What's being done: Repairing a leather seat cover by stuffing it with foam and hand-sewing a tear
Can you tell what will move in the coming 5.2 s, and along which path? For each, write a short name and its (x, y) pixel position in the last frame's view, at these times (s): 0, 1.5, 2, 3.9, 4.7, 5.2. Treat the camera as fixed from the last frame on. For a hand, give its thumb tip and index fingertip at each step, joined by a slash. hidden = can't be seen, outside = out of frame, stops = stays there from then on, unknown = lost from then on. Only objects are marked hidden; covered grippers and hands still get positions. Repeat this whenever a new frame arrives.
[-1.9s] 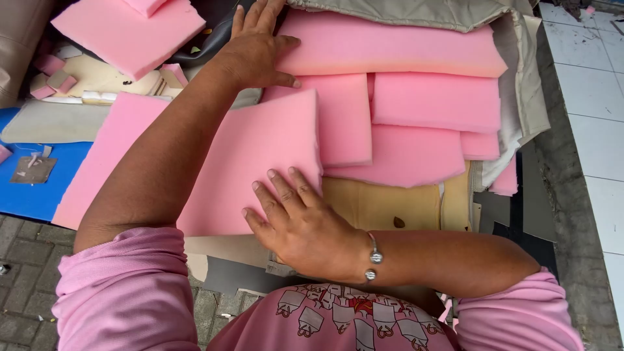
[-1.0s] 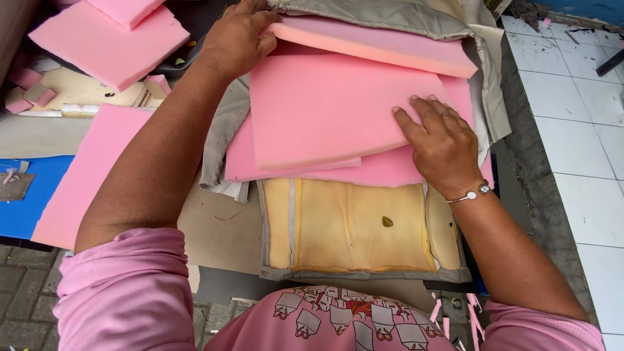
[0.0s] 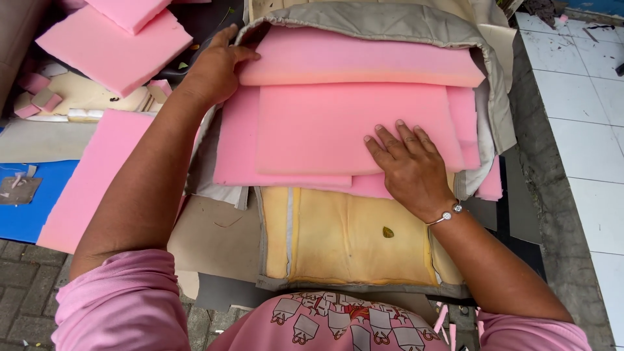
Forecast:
grey leather seat cover: (356, 205) (356, 205) (356, 205) (345, 215) (350, 211) (353, 208)
pink rectangular foam sheet: (356, 125) (360, 158) stops
pink rectangular foam sheet: (97, 171) (97, 171) (131, 187) (438, 152) (403, 61) (374, 73)
long pink foam slab: (363, 59) (445, 77) stops
left hand: (217, 79)/(258, 56) (203, 190)/(157, 157) (179, 213)/(128, 184) outside unknown
right hand: (397, 152)/(368, 140) (370, 70)/(382, 46) (371, 73)/(385, 48) (535, 174)/(523, 133) (461, 120)/(455, 69) (418, 88)/(430, 63)

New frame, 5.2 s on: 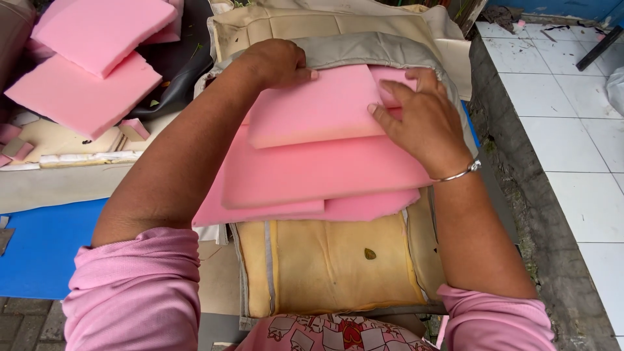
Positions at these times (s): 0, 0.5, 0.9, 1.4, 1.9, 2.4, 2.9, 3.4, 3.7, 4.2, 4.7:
grey leather seat cover: (331, 226) (330, 233) (330, 233) (330, 233) (338, 241) (326, 232) (331, 147) (321, 147) (319, 143) (321, 143) (342, 143)
left hand: (313, 67)/(294, 70) (318, 61)/(302, 47) (315, 64)/(300, 48) (346, 132)/(338, 92) (347, 133)/(337, 92) (343, 130)/(336, 92) (297, 64)/(319, 80) (195, 134)/(171, 116) (170, 196)/(167, 207) (252, 185)/(233, 164) (253, 194)/(242, 182)
right hand: (371, 108)/(381, 82) (316, 60)/(325, 49) (316, 69)/(323, 53) (344, 257)/(333, 195) (360, 317)/(342, 301) (369, 259)/(368, 249) (321, 106)/(332, 101) (328, 127)/(323, 100) (329, 126)/(314, 106) (329, 128)/(312, 111) (270, 155)/(249, 145)

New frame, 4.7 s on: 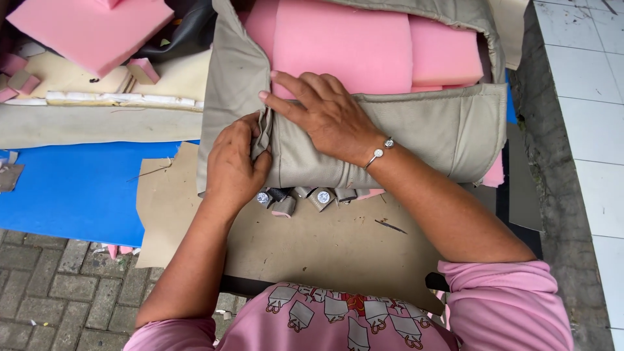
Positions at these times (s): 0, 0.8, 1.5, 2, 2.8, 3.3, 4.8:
grey leather seat cover: (366, 107) (355, 115) (348, 103) (349, 101) (350, 99) (340, 85) outside
long pink foam slab: (444, 54) (444, 54) (444, 54) (444, 54) (444, 54) (467, 55) hidden
left hand: (267, 153)/(257, 139) (248, 172)/(226, 136) (315, 102)/(314, 50) outside/(341, 3) (262, 44)/(242, 18) (164, 59)/(206, 78) outside
right hand: (290, 111)/(267, 98) (255, 195)/(253, 130) (353, 95)/(360, 87) (356, 94)/(366, 91) (350, 93)/(371, 17) (367, 86)/(388, 14) (357, 47)/(336, 47)

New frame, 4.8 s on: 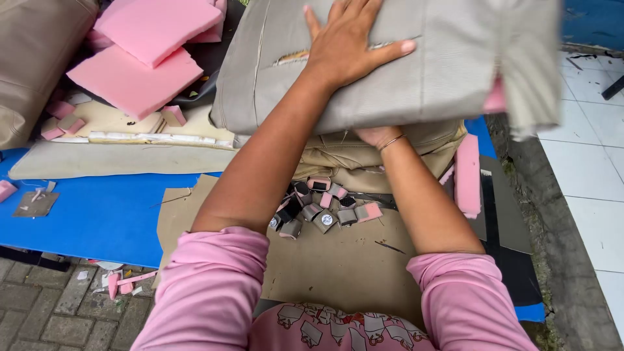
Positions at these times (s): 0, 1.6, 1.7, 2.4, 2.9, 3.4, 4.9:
grey leather seat cover: (380, 63) (344, 130) stops
right hand: (357, 102)/(339, 102) (374, 203)/(373, 201) (379, 205)/(372, 205) (366, 202)/(369, 203) (377, 197)/(371, 195) (369, 191)/(359, 185) (379, 203)/(373, 198)

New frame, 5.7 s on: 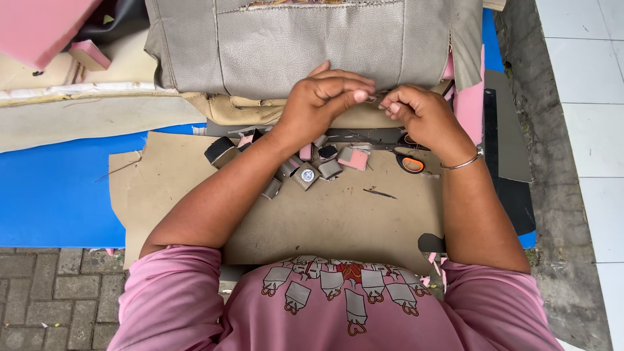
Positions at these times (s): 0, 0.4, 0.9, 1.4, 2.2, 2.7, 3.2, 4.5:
long sewing needle: (374, 98) (322, 65) (333, 79) hidden hidden hidden hidden (334, 78)
beige thread: hidden (422, 165) (422, 165) (422, 165) (422, 165) (396, 130) (357, 77) (347, 78)
small pink foam scrap: hidden hidden (408, 126) (388, 130) hidden hidden hidden hidden
left hand: (364, 95)/(371, 91) (327, 73)/(340, 86) (335, 85)/(346, 98) (363, 143)/(362, 122) (351, 114)/(353, 110) (351, 113)/(356, 105) (359, 115)/(366, 105) (331, 77)/(334, 73)
right hand: (389, 110)/(382, 110) (420, 131)/(420, 131) (416, 129)/(415, 129) (388, 132)/(387, 131) (398, 128)/(398, 125) (375, 128)/(376, 126) (367, 57)/(375, 54) (350, 76)/(346, 75)

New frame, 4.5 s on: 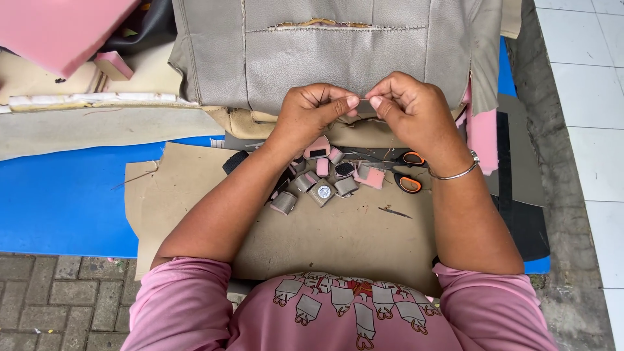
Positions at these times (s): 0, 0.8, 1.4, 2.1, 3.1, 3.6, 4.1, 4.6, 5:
orange-handled scissors: (399, 169) (399, 169) (399, 169) (399, 169) (399, 169) (399, 169) (399, 169) (397, 167) (444, 149)
long sewing needle: (357, 99) (355, 91) (354, 85) (360, 94) (363, 98) (359, 96) (334, 77) (328, 72) (323, 68)
beige thread: (369, 99) (375, 85) (389, 123) (379, 84) (381, 91) (365, 96) (361, 100) (349, 86) (341, 76)
left hand: (355, 98)/(357, 94) (346, 87)/(359, 79) (355, 96)/(365, 82) (364, 108)/(364, 91) (367, 113)/(365, 98) (358, 100)/(360, 90) (347, 91)/(346, 89) (341, 82)/(342, 73) (341, 82)/(340, 65)
right hand: (373, 97)/(369, 96) (383, 81)/(379, 79) (382, 81)/(385, 78) (382, 85)/(385, 87) (386, 88)/(384, 94) (371, 95)/(372, 97) (371, 111)/(366, 92) (404, 183)/(399, 159) (468, 165)/(442, 144)

